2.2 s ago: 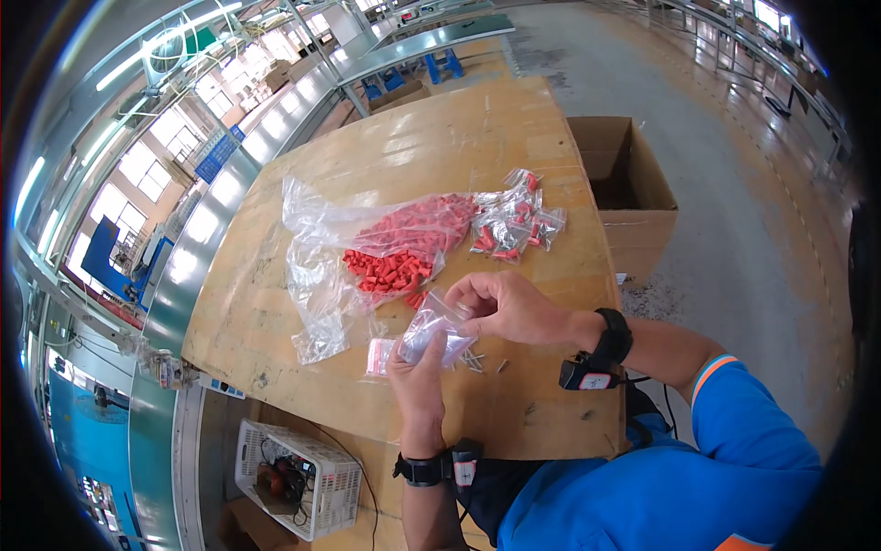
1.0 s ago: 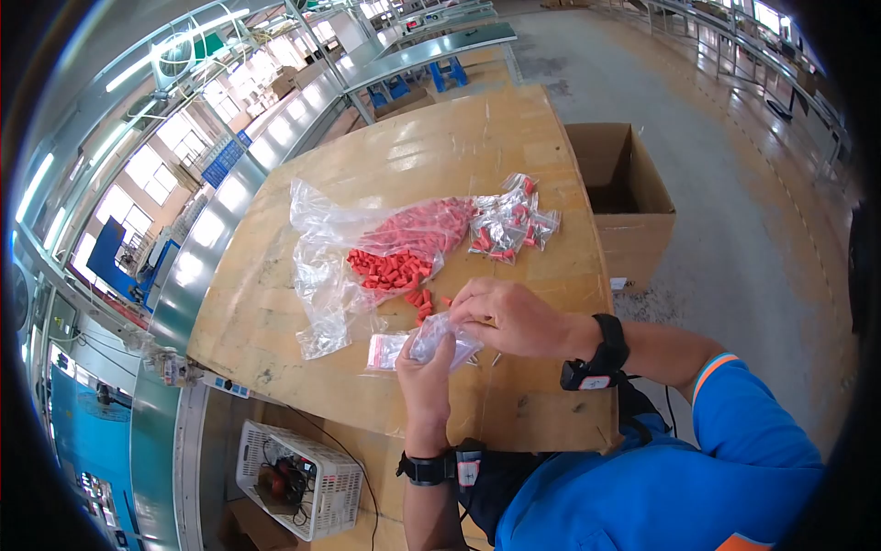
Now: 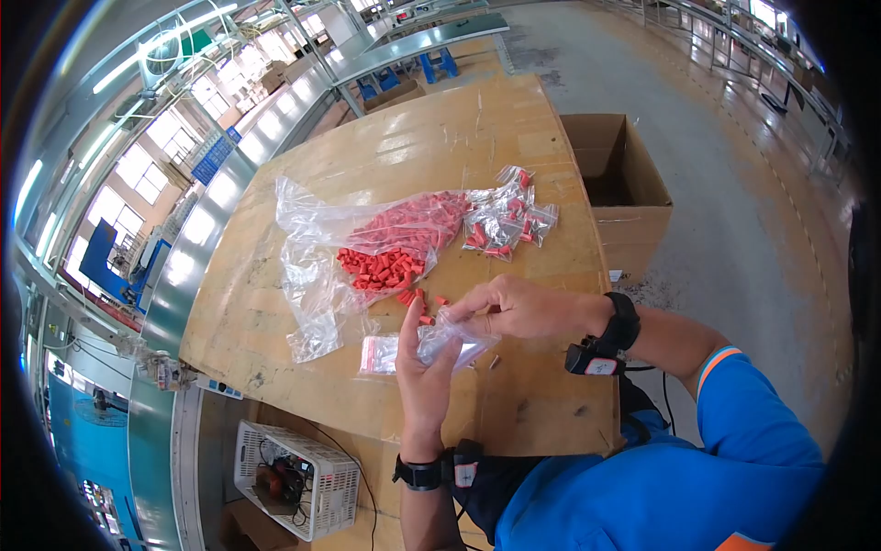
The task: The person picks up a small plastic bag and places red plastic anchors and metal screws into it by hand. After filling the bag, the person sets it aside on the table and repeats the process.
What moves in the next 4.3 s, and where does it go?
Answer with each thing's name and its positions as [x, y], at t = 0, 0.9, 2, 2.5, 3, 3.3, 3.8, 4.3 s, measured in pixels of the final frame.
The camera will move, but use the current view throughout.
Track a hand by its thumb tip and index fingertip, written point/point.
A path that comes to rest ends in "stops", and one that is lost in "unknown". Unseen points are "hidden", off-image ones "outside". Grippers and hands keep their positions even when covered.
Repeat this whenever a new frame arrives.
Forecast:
clear plastic outer wrapper: [450, 339] [446, 345] [433, 329] [375, 322] [320, 321] [317, 329] stops
stack of small zip bags: [446, 344] [443, 349] [450, 320] [463, 280] [427, 309] [399, 329] [422, 339] [442, 360]
left hand: [458, 341]/[420, 301] [454, 344]/[425, 311] [403, 337]/[410, 345] [336, 347]/[340, 350] [298, 342]/[301, 346] [292, 349]/[269, 351] [372, 314]/[416, 302] [384, 312]/[465, 296]
right hand: [470, 338]/[446, 317] [471, 347]/[455, 330] [466, 310]/[467, 307] [475, 271]/[475, 275] [439, 295]/[442, 305] [410, 315]/[413, 322] [436, 329]/[423, 314] [459, 342]/[427, 318]

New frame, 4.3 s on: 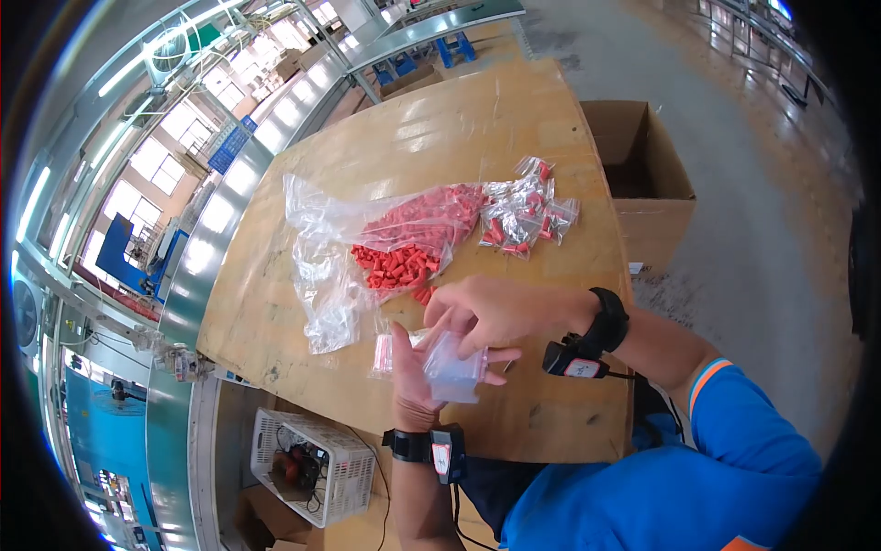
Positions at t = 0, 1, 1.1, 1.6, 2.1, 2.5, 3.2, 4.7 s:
stack of small zip bags: [453, 369] [411, 359] [410, 361] [402, 371] [414, 363] [411, 362] [405, 367] [420, 349]
left hand: [393, 320]/[478, 302] [393, 338]/[392, 299] [400, 343]/[391, 301] [392, 343]/[383, 311] [382, 330]/[392, 308] [401, 340]/[390, 303] [392, 346]/[382, 307] [406, 325]/[405, 322]
right hand: [471, 352]/[439, 325] [441, 370]/[446, 362] [441, 374]/[446, 363] [416, 392]/[416, 384] [415, 355]/[412, 350] [451, 405]/[448, 396] [439, 391]/[438, 391] [436, 346]/[434, 336]

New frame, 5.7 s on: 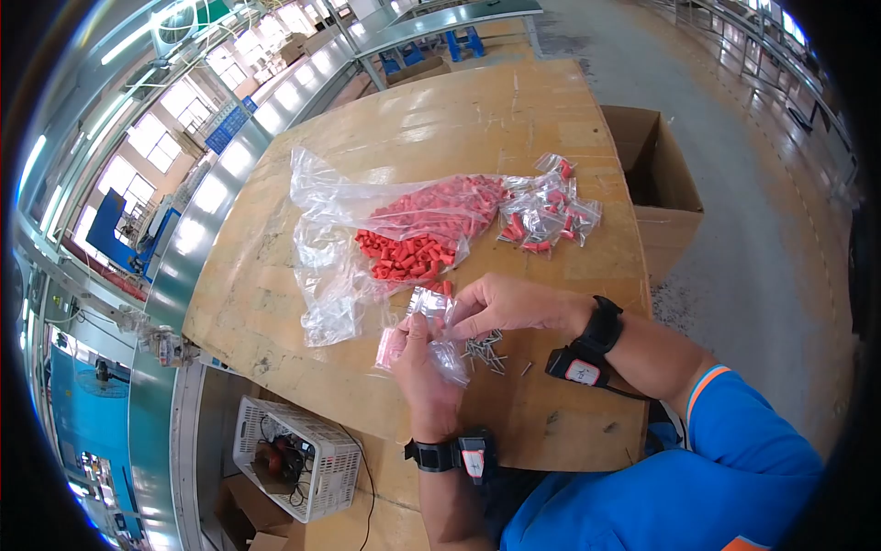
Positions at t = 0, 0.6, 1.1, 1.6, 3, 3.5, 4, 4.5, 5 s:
stack of small zip bags: [446, 361] [453, 361] [440, 359] [435, 358] [441, 353] [429, 348] [429, 345] [428, 347] [428, 355]
single small clear zip bag: [431, 309] [454, 323] [443, 320] [454, 334] [452, 331] [446, 318] [438, 315] [448, 325] [460, 311]
left hand: [412, 314]/[424, 317] [437, 312]/[442, 312] [417, 317]/[419, 333] [436, 316]/[433, 335] [465, 327]/[452, 328] [447, 317]/[444, 317] [444, 321]/[442, 323] [447, 327]/[439, 331] [445, 328]/[437, 324]
right hand: [454, 328]/[452, 327] [454, 305]/[454, 305] [453, 294]/[452, 293] [454, 309]/[451, 311] [458, 318]/[459, 318] [457, 314]/[455, 305] [456, 316]/[455, 307] [464, 324]/[464, 314] [472, 307]/[478, 309]

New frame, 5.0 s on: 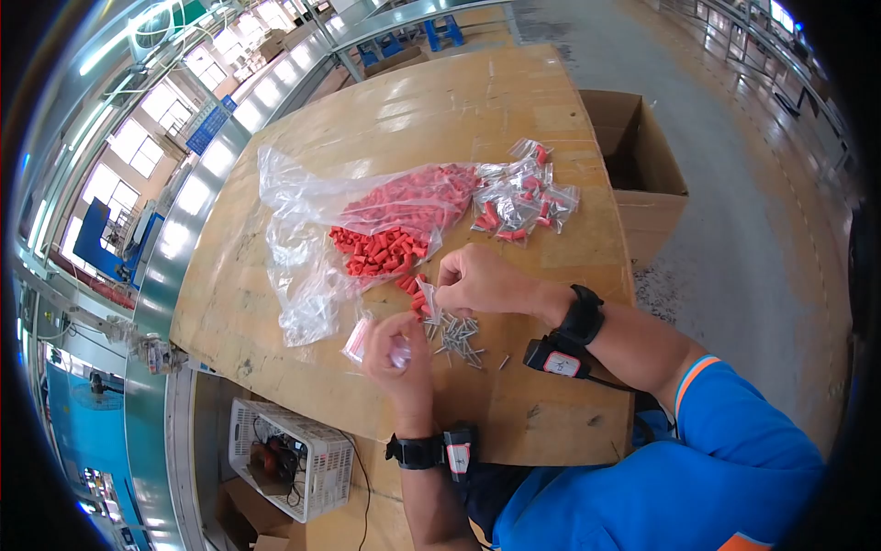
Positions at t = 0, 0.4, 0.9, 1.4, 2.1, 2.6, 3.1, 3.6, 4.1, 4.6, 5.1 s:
stack of small zip bags: [401, 353] [426, 346] [407, 352] [424, 366] [431, 375] [424, 364] [426, 358] [418, 357] [420, 357] [390, 356] [393, 362]
single small clear zip bag: [431, 306] [440, 321] [451, 327] [484, 359] [487, 373] [482, 351] [455, 349] [452, 344] [470, 345] [433, 314] [399, 308]
few red plastic anchors: hidden hidden hidden hidden [432, 291] [419, 305] [444, 342] [459, 344] [473, 346] [435, 321] [408, 309]
metal screw: [504, 362] [504, 362] [504, 362] [504, 362] [504, 362] [504, 362] [504, 362] [504, 362] [504, 362] [501, 364] [455, 303]
left hand: [417, 324]/[408, 320] [445, 321]/[430, 309] [433, 327]/[431, 332] [459, 357]/[456, 357] [471, 371]/[465, 374] [461, 355]/[456, 359] [453, 342]/[442, 339] [448, 337]/[439, 338] [447, 338]/[440, 338] [409, 327]/[408, 335] [378, 324]/[386, 331]
right hand: [443, 302]/[450, 303] [440, 298]/[448, 304] [423, 279]/[431, 280] [459, 356]/[463, 343] [442, 298]/[441, 291] [436, 307]/[424, 303] [448, 329]/[446, 320] [437, 320]/[432, 314] [460, 323]/[454, 327] [509, 366]/[499, 360] [463, 302]/[464, 297]

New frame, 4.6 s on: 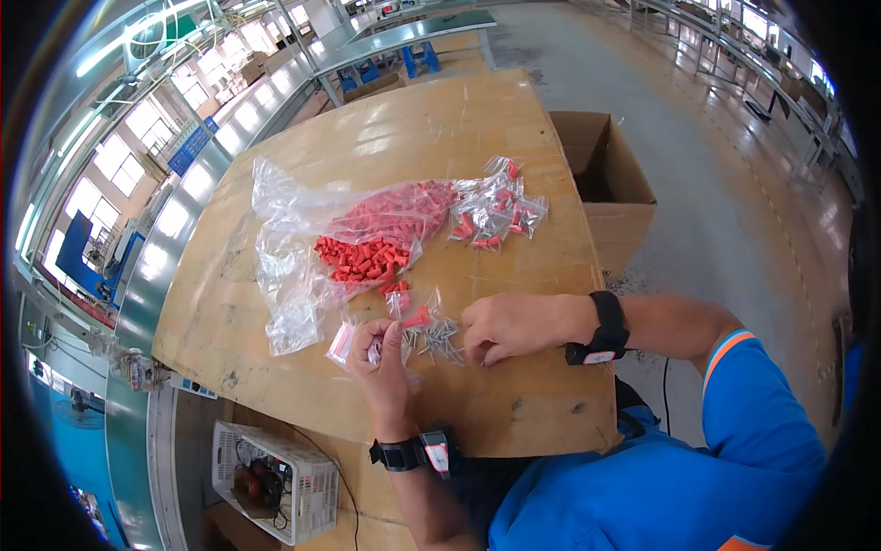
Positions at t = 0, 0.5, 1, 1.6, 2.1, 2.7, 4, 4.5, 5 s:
stack of small zip bags: [377, 353] [381, 358] [373, 357] [376, 357] [380, 356] [381, 354] [381, 351] [395, 351] [398, 353]
single small clear zip bag: [417, 311] [385, 306] [380, 307] [382, 306] [384, 304] [386, 302] [404, 306] [431, 316] [438, 323]
few red plastic anchors: [418, 318] [393, 307] [389, 309] [390, 307] [392, 304] [394, 301] [409, 309] [435, 320] [441, 327]
metal screw: [483, 360] [437, 305] hidden hidden hidden hidden hidden hidden hidden
left hand: [395, 324]/[394, 332] [365, 322]/[373, 329] [367, 323]/[371, 332] [368, 324]/[372, 334] [369, 322]/[373, 333] [368, 321]/[373, 329] [399, 321]/[394, 322] [416, 325]/[412, 327] [422, 327]/[415, 322]
right hand: [491, 358]/[481, 353] [444, 301]/[445, 296] [433, 308]/[438, 303] [464, 292]/[467, 279] [485, 281]/[478, 279] [471, 277]/[472, 273] [446, 309]/[438, 298] [417, 295]/[414, 288] [433, 318]/[423, 309]

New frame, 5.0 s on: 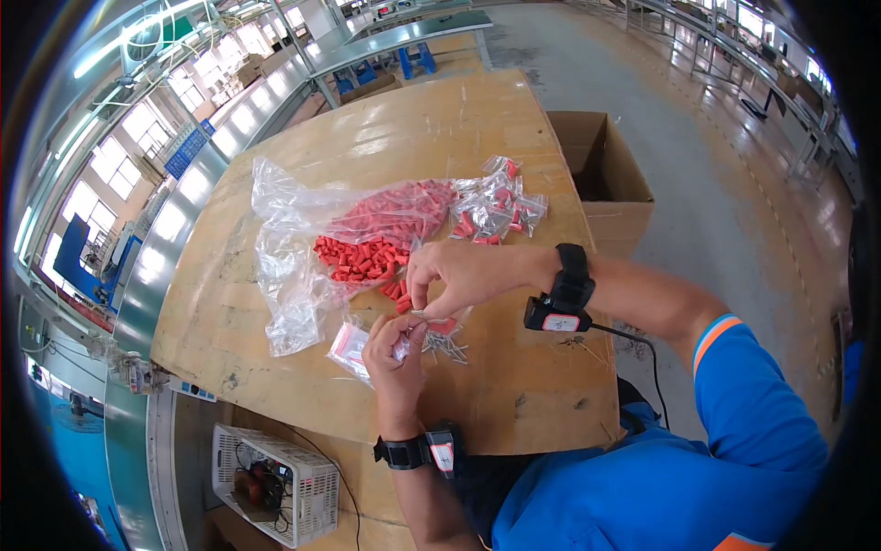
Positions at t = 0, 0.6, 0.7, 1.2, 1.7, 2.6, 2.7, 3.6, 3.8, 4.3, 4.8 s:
stack of small zip bags: [401, 351] [379, 354] [381, 354] [382, 352] [391, 350] [386, 346] stops
single small clear zip bag: [440, 321] [425, 308] [426, 306] [422, 302] [409, 304] [426, 303] [422, 299] [422, 310] [421, 308] [425, 321] [425, 307]
few red plastic anchors: [443, 325] [432, 313] [434, 313] [430, 309] [421, 311] [436, 309] [434, 299] [426, 316] [424, 314] [425, 328] [427, 310]
left hand: [424, 325]/[417, 321] [402, 323]/[399, 321] [400, 325]/[397, 323] [392, 320]/[392, 320] [382, 319]/[383, 318] [403, 316]/[398, 313] [402, 315]/[397, 312] [402, 311]/[402, 316] [401, 309]/[402, 313] [405, 313]/[404, 320] [407, 310]/[409, 310]
right hand: [435, 315]/[425, 307] [423, 282]/[415, 287] [417, 276]/[413, 288] [420, 270]/[412, 295] [428, 292]/[422, 294] [423, 298]/[417, 294] [421, 296]/[415, 292] [417, 294]/[413, 295] [415, 297]/[411, 296] [413, 304]/[411, 303] [415, 294]/[412, 295]

